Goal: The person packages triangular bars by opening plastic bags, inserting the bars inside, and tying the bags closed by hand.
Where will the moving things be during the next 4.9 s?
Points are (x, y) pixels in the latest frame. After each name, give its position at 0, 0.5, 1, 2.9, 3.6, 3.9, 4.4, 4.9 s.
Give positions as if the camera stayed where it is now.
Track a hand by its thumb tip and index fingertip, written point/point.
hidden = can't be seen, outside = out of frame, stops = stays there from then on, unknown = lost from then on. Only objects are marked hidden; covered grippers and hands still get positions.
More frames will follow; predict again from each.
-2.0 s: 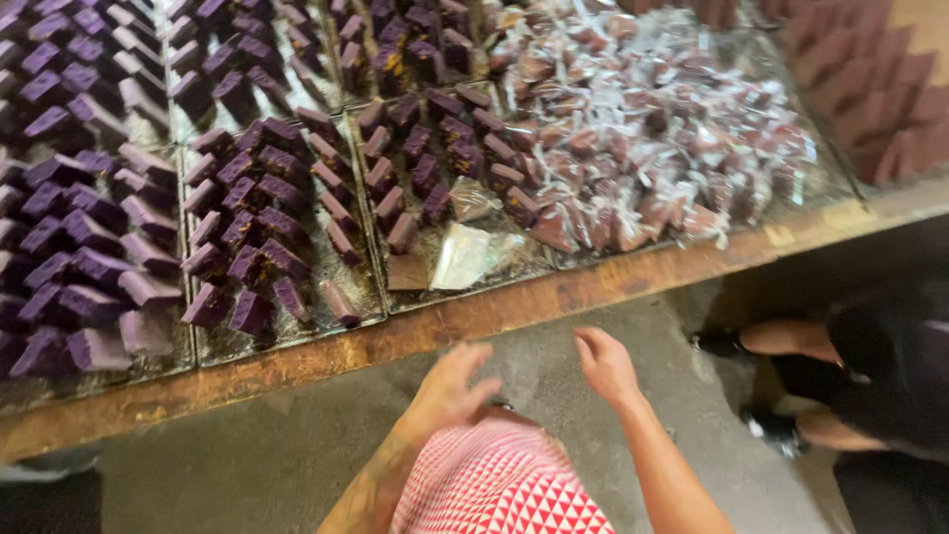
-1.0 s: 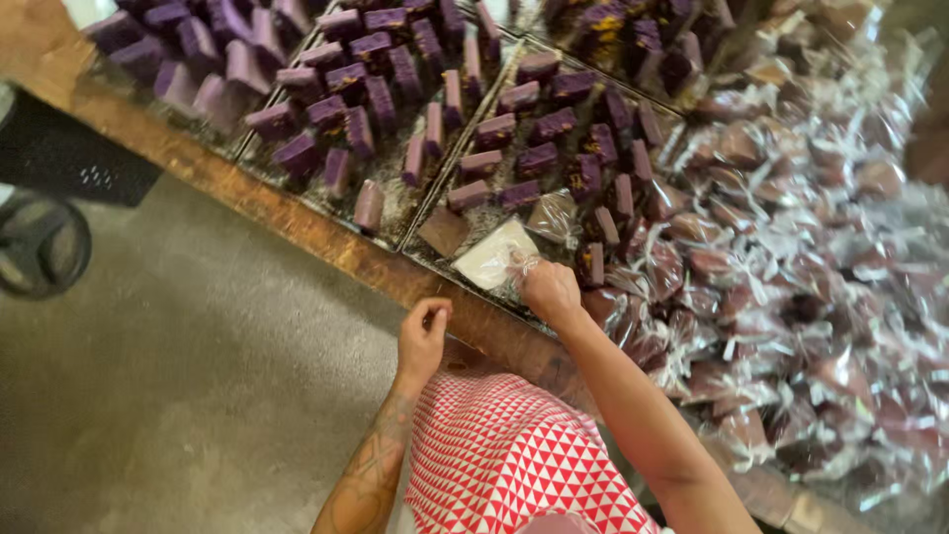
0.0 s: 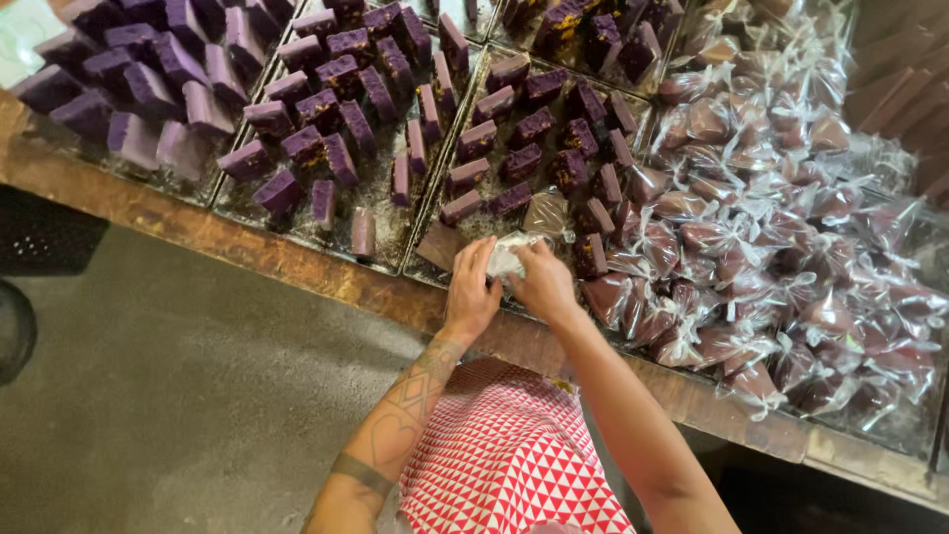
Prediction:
stack of clear plastic bags: (509, 255) (510, 266) (514, 270) (499, 284) stops
clear plastic bag: hidden hidden (560, 256) (661, 361) (697, 313) (645, 299) (527, 323) (612, 193)
left hand: (497, 280)/(493, 237) (495, 276)/(498, 238) (499, 298)/(495, 225) (531, 355)/(529, 346) (678, 326)/(684, 311) (631, 296)/(630, 268) (516, 313)/(512, 297) (587, 210)/(585, 170)
right hand: (509, 274)/(515, 252) (518, 269)/(521, 265) (598, 257)/(588, 254) (638, 368)/(646, 394) (746, 332)/(740, 302) (907, 225)/(921, 206) outside (882, 206)/(866, 196)

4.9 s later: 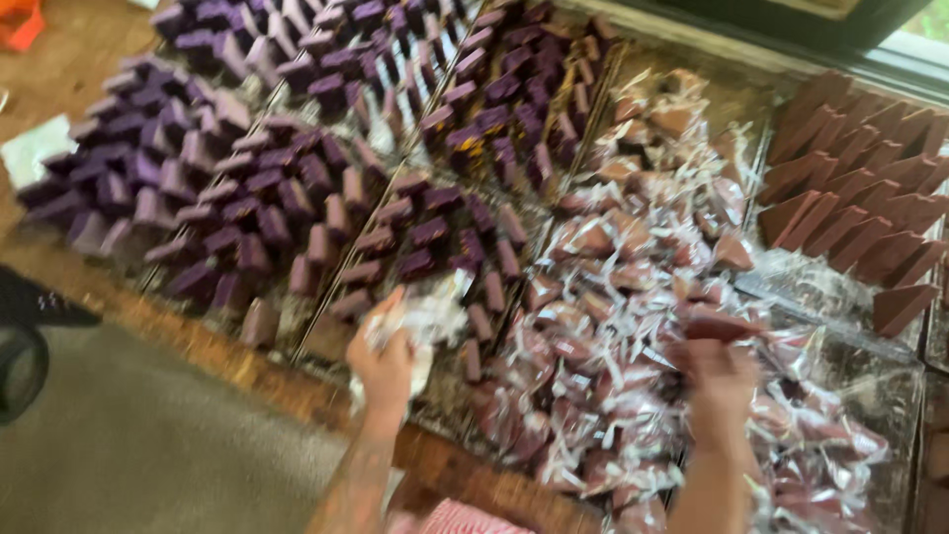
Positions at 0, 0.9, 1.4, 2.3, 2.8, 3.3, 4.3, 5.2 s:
clear plastic bag: (430, 314) (342, 444) (304, 512) (295, 466) (345, 463) (363, 505) (591, 427) hidden
reddish-brown triangular bar: (719, 328) (342, 444) (329, 452) (297, 472) (348, 464) (364, 514) hidden hidden
left hand: (403, 330)/(401, 294) (359, 504)/(375, 479) (282, 528)/(297, 503) (268, 493)/(273, 479) (333, 478)/(338, 478) (356, 510)/(372, 481) (573, 420)/(572, 408) (393, 410)/(405, 338)
right hand: (701, 340)/(698, 326) (381, 470)/(375, 452) (324, 494)/(321, 487) (323, 501)/(329, 485) (322, 508)/(323, 506) (375, 494)/(382, 490) (591, 466)/(588, 461) (403, 399)/(409, 379)

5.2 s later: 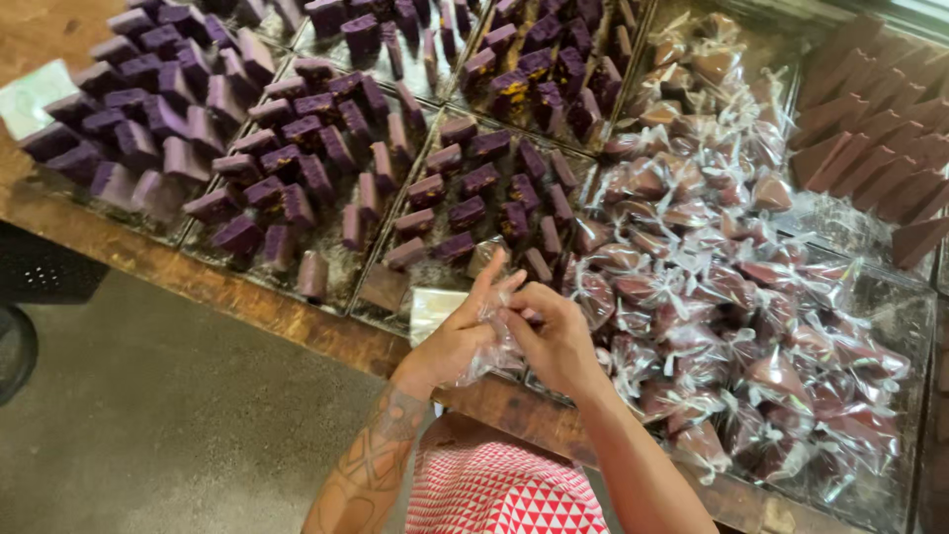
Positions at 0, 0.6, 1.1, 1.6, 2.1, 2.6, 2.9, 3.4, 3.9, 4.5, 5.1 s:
clear plastic bag: (494, 334) (467, 384) (569, 374) (491, 333) (473, 347) (528, 261) (495, 276) (406, 390) (407, 429) (399, 421) (396, 392)
reddish-brown triangular bar: (916, 242) (916, 242) (916, 242) (874, 251) (818, 263) (756, 277) (500, 334) (420, 386) (415, 422) (412, 412) (405, 375)
left hand: (494, 335)/(504, 266) (482, 410)/(466, 389) (541, 394)/(546, 376) (466, 329)/(465, 318) (453, 334)/(444, 318) (495, 254)/(494, 246) (483, 305)/(489, 297) (437, 447)/(443, 435) (397, 471)/(383, 433) (354, 425)/(357, 423) (360, 434)/(368, 425)
right hand: (509, 322)/(516, 302) (467, 373)/(486, 387) (595, 390)/(584, 369) (920, 256)/(923, 234) (928, 271)/(922, 271) (747, 297)/(751, 284) (517, 350)/(538, 278) (433, 411)/(432, 390) (434, 421)/(436, 406) (411, 433)/(427, 417) (431, 421)/(440, 423)

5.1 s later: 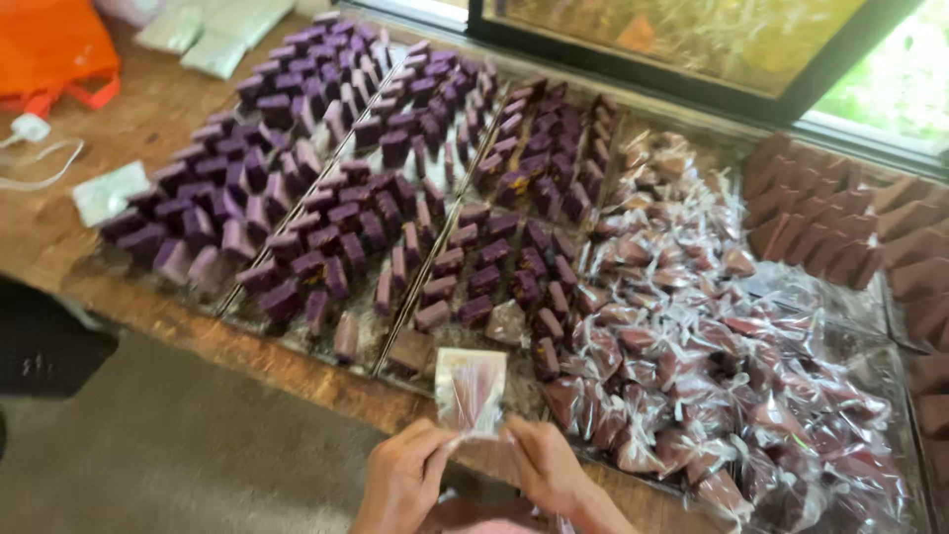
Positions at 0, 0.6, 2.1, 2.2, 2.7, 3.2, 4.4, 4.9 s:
stack of clear plastic bags: (470, 375) (470, 375) (470, 375) (470, 375) (470, 375) (487, 367) stops
clear plastic bag: (474, 408) (493, 454) (781, 379) (870, 378) hidden hidden hidden hidden
reddish-brown triangular bar: (474, 400) (503, 475) (841, 339) (910, 338) hidden hidden hidden hidden
left hand: (447, 445)/(454, 437) (484, 456)/(496, 451) (697, 378)/(694, 364) (674, 384)/(672, 374) (486, 390)/(485, 380) (478, 375)/(486, 364) (473, 401)/(474, 352) (487, 340)/(497, 338)
right hand: (506, 435)/(512, 439) (501, 461)/(499, 461) (851, 394)/(856, 382) (931, 388)/(920, 393) (775, 357)/(774, 350) (487, 402)/(489, 387) (565, 349)/(557, 349) (605, 346)/(561, 364)

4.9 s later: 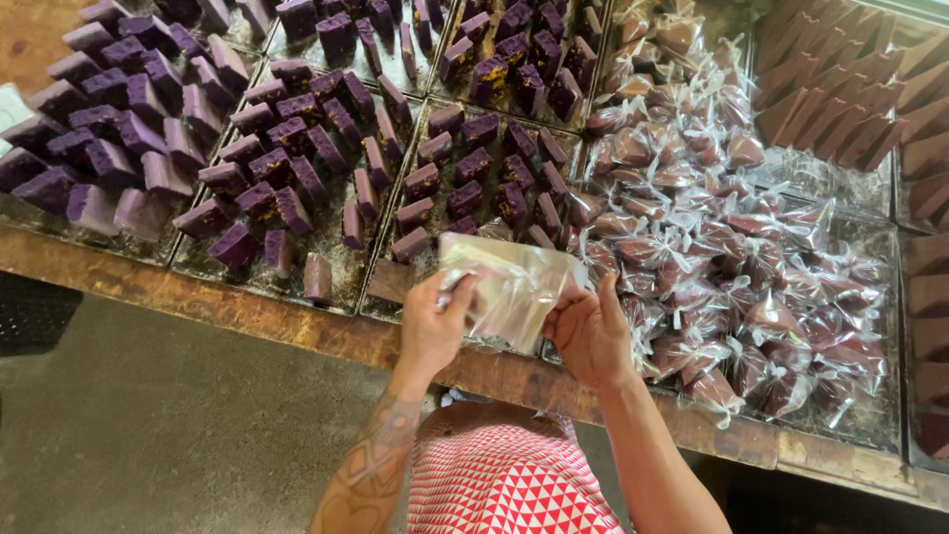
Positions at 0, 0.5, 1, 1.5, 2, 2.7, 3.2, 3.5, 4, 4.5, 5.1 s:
clear plastic bag: (526, 294) (515, 302) (503, 400) (514, 397) (581, 278) (654, 304) (610, 276) (581, 300) (587, 201) (556, 239) (472, 381)
clear plastic bag: hidden (435, 303) (427, 298) (418, 293) (409, 287) (640, 374) (624, 327) (595, 332) (605, 254) (560, 342) (515, 437)
reddish-brown triangular bar: hidden hidden hidden hidden hidden (789, 120) (789, 120) (784, 116) (776, 156) (582, 284) (472, 382)
left hand: (478, 283)/(488, 278) (425, 299)/(433, 290) (507, 384)/(510, 374) (516, 374)/(513, 358) (383, 269)/(370, 267) (636, 310)/(635, 305) (595, 282)/(590, 270) (563, 289)/(550, 271) (569, 207)/(560, 182) (577, 301)/(583, 275) (513, 435)/(529, 410)
right hand: (612, 279)/(563, 303) (542, 296)/(542, 303) (507, 370)/(520, 364) (537, 376)/(542, 340) (654, 285)/(662, 304) (692, 301)/(704, 300) (768, 146)/(758, 133) (771, 123)/(764, 110) (777, 177)/(767, 173) (588, 279)/(569, 266) (477, 390)/(470, 395)

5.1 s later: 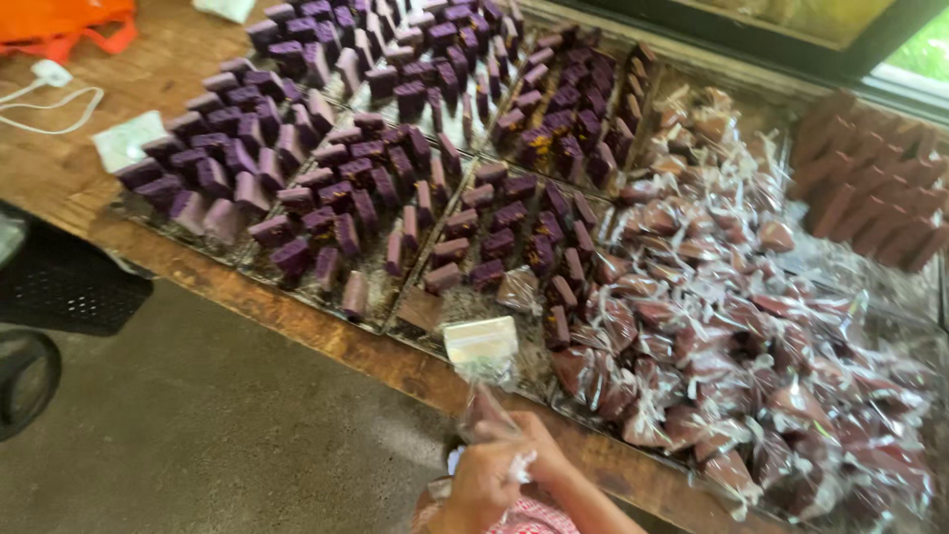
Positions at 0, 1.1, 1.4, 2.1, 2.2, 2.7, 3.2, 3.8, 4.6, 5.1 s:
clear plastic bag: (486, 412) (492, 452) (488, 396) (522, 452) (536, 454) (642, 385) (786, 340) (879, 293) stops
clear plastic bag: (519, 469) (447, 464) (447, 467) (491, 491) (501, 495) (553, 469) (641, 395) (606, 328) (533, 364) (506, 389)
reddish-brown triangular bar: (486, 412) (494, 452) (490, 397) hidden hidden hidden (807, 331) (837, 315) (881, 292) (881, 292)
left hand: (517, 467)/(535, 444) (445, 440)/(459, 425) (451, 439)/(459, 431) (501, 453)/(504, 434) (503, 461)/(514, 433) (569, 429)/(579, 422) (647, 358)/(652, 355) (582, 268)/(589, 270) (554, 329)/(553, 331) (522, 349)/(525, 351)
right hand: (490, 426)/(482, 429) (508, 431)/(516, 429) (519, 427)/(523, 425) (530, 440)/(531, 438) (526, 437)/(526, 435) (586, 447)/(605, 429) (782, 375)/(781, 369) (838, 311)/(839, 314) (588, 328)/(588, 329) (574, 340)/(574, 318)

